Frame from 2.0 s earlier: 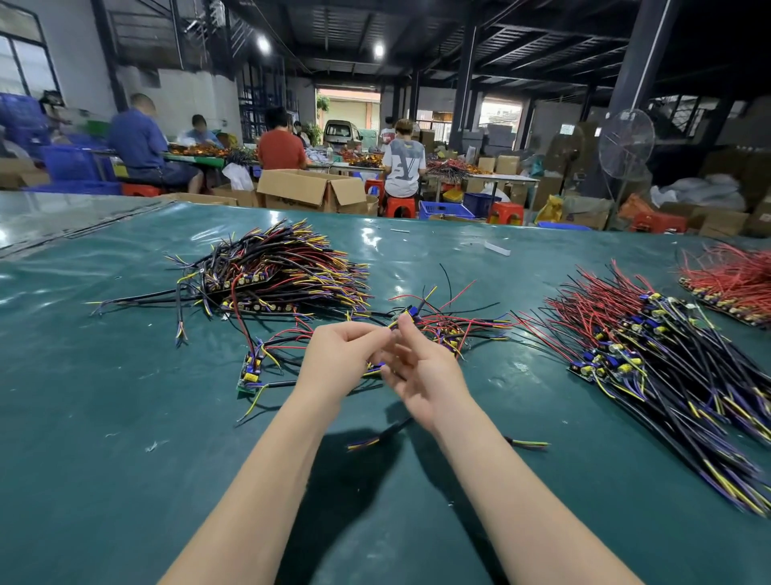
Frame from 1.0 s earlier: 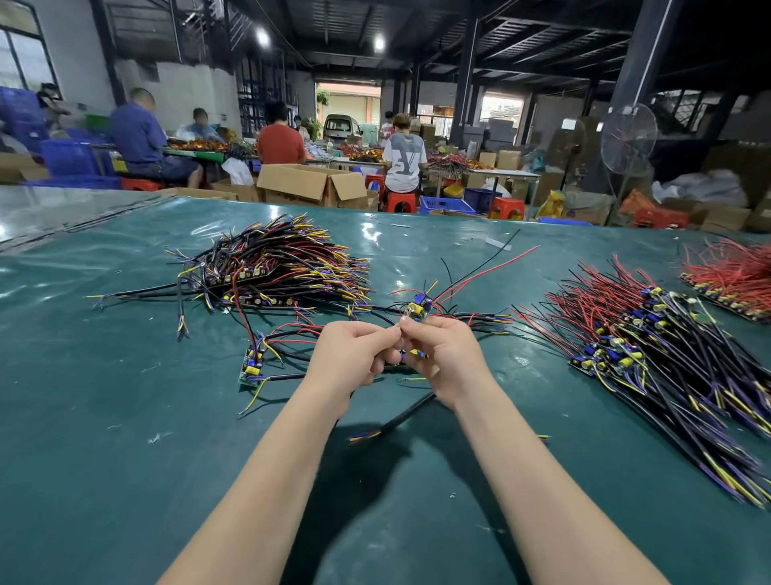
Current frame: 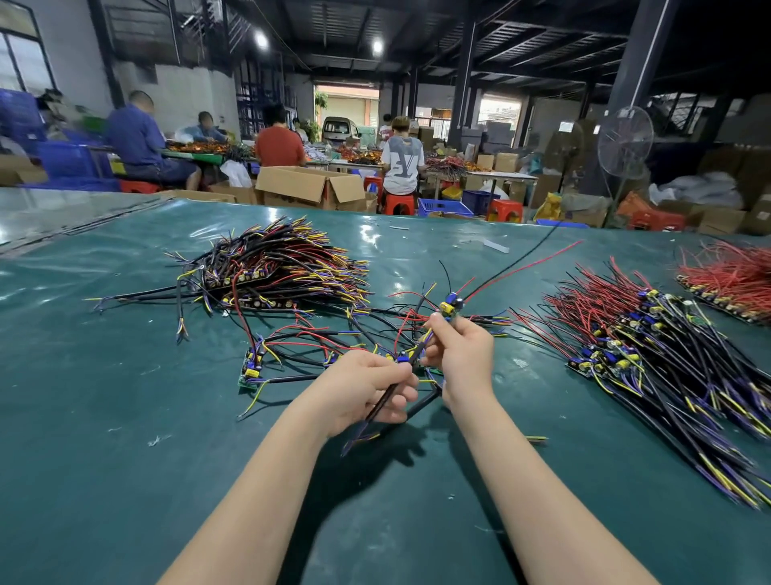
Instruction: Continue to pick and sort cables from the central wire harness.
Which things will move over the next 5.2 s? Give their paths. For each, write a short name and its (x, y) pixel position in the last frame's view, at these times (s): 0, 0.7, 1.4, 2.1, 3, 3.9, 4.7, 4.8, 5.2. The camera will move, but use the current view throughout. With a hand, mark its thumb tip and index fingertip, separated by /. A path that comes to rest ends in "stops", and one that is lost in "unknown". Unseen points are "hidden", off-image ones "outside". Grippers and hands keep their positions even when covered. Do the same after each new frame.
small blue and yellow circuit board with black cable and red wires: (447, 309) (488, 318) (495, 331) (498, 329) (461, 320) (362, 340) (372, 355) (371, 354) (396, 342)
left hand: (414, 369)/(420, 384) (387, 377)/(384, 392) (408, 372)/(407, 384) (417, 382)/(416, 399) (421, 379)/(420, 406) (344, 316)/(349, 326) (299, 322)/(322, 314) (295, 327)/(319, 313) (318, 306)/(346, 322)
right hand: (430, 314)/(429, 330) (468, 316)/(467, 322) (479, 325)/(475, 331) (482, 325)/(477, 330) (447, 320)/(453, 331) (371, 341)/(379, 360) (379, 352)/(414, 364) (379, 354)/(411, 366) (399, 336)/(426, 360)

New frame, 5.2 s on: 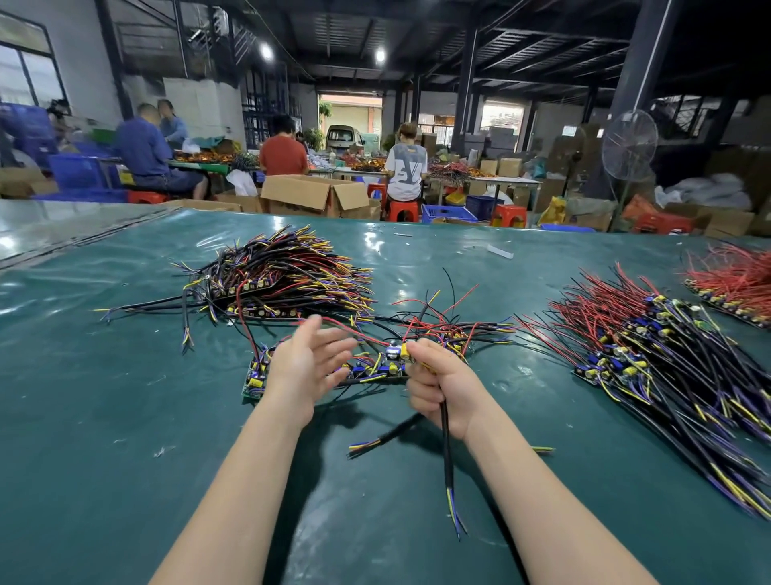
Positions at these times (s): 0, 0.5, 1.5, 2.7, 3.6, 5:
small blue and yellow circuit board with black cable and red wires: (399, 352) (380, 360) (383, 359) (388, 361) (403, 361) (386, 361)
left hand: (321, 317)/(349, 332) (374, 343)/(380, 350) (377, 339)/(384, 345) (318, 335)/(319, 343) (276, 319)/(301, 331) (350, 336)/(352, 340)
right hand: (402, 345)/(430, 371) (382, 357)/(378, 364) (383, 354)/(374, 359) (390, 357)/(387, 363) (404, 354)/(406, 360) (390, 354)/(389, 362)

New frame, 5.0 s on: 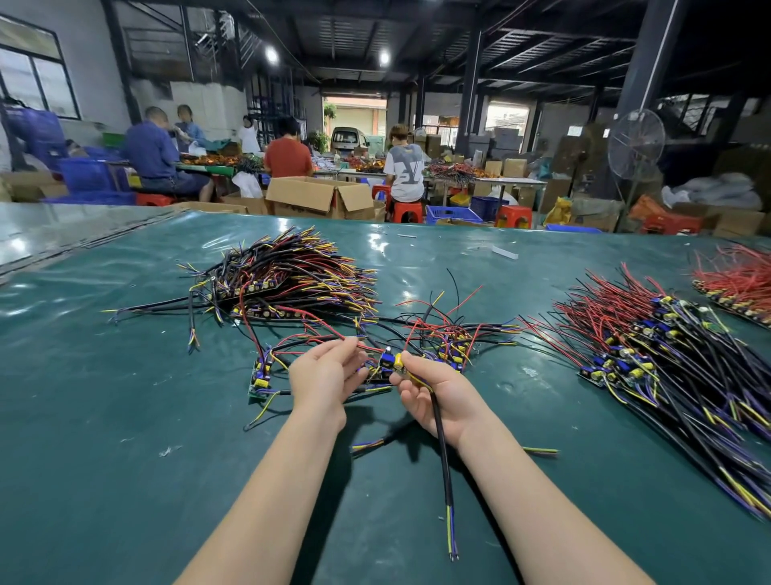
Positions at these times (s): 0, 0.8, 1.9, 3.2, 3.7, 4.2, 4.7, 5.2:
small blue and yellow circuit board with black cable and red wires: (390, 361) (389, 366) (391, 368) (375, 376) (420, 345) (390, 354) (368, 341) (360, 342)
left hand: (354, 336)/(357, 340) (295, 330)/(305, 333) (280, 329)/(281, 332) (294, 329)/(293, 333) (319, 316)/(343, 330) (390, 349)/(388, 347) (383, 346)/(383, 347) (370, 348)/(365, 332)
right hand: (394, 354)/(393, 362) (393, 361)/(392, 368) (395, 365)/(394, 371) (378, 374)/(375, 380) (423, 344)/(425, 353) (396, 361)/(398, 368) (396, 359)/(391, 370) (379, 372)/(383, 378)

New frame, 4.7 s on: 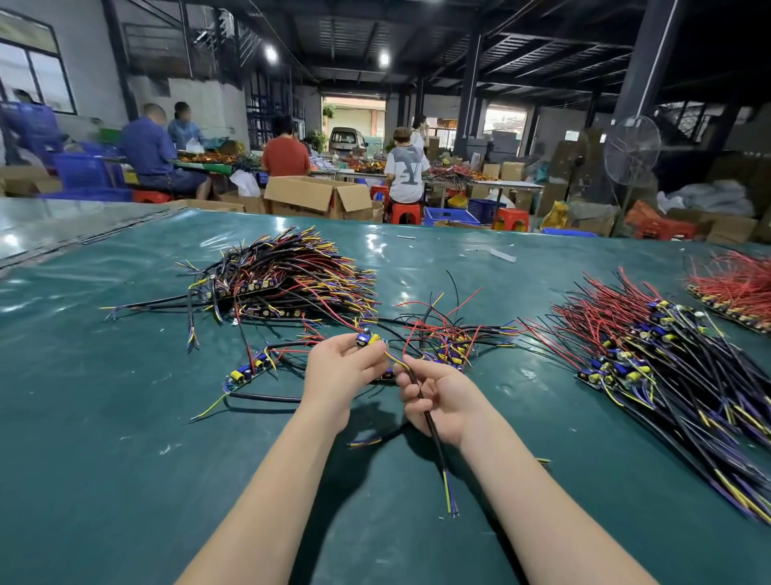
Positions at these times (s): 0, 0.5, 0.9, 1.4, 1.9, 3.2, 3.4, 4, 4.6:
small blue and yellow circuit board with black cable and red wires: (369, 341) (360, 342) (362, 340) (357, 337) (333, 322) (267, 327) (270, 329) (269, 324) (358, 327)
left hand: (384, 346)/(384, 347) (371, 349)/(366, 332) (372, 347)/(357, 326) (364, 343)/(350, 321) (340, 324)/(328, 305) (276, 323)/(252, 315) (279, 326)/(254, 317) (274, 318)/(253, 320) (371, 329)/(354, 321)
right hand: (396, 360)/(391, 371) (379, 373)/(383, 379) (376, 383)/(378, 388) (379, 381)/(370, 382) (376, 380)/(366, 391) (378, 405)/(375, 412) (379, 411)/(391, 418) (446, 318)/(456, 351) (381, 347)/(365, 325)

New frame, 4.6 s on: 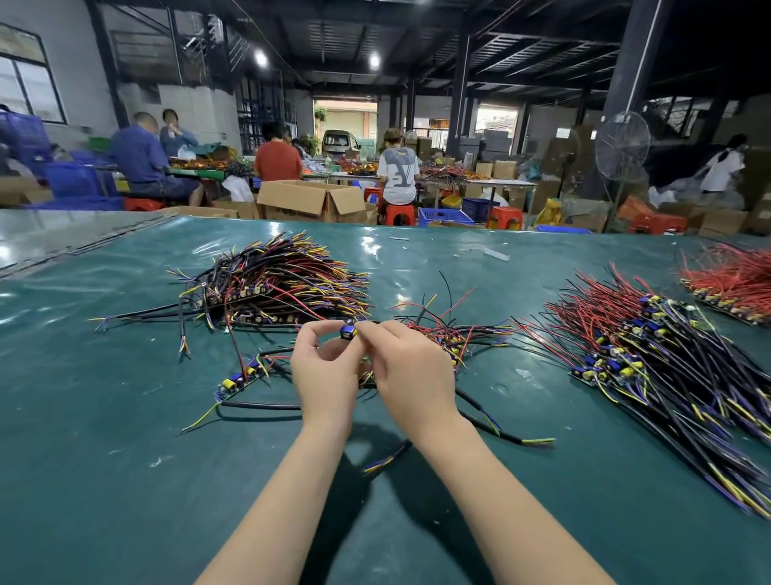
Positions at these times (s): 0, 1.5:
small blue and yellow circuit board with black cable and red wires: (349, 332) (623, 362)
left hand: (363, 333)/(345, 326) (377, 361)/(379, 360)
right hand: (373, 351)/(356, 329) (589, 356)/(597, 354)

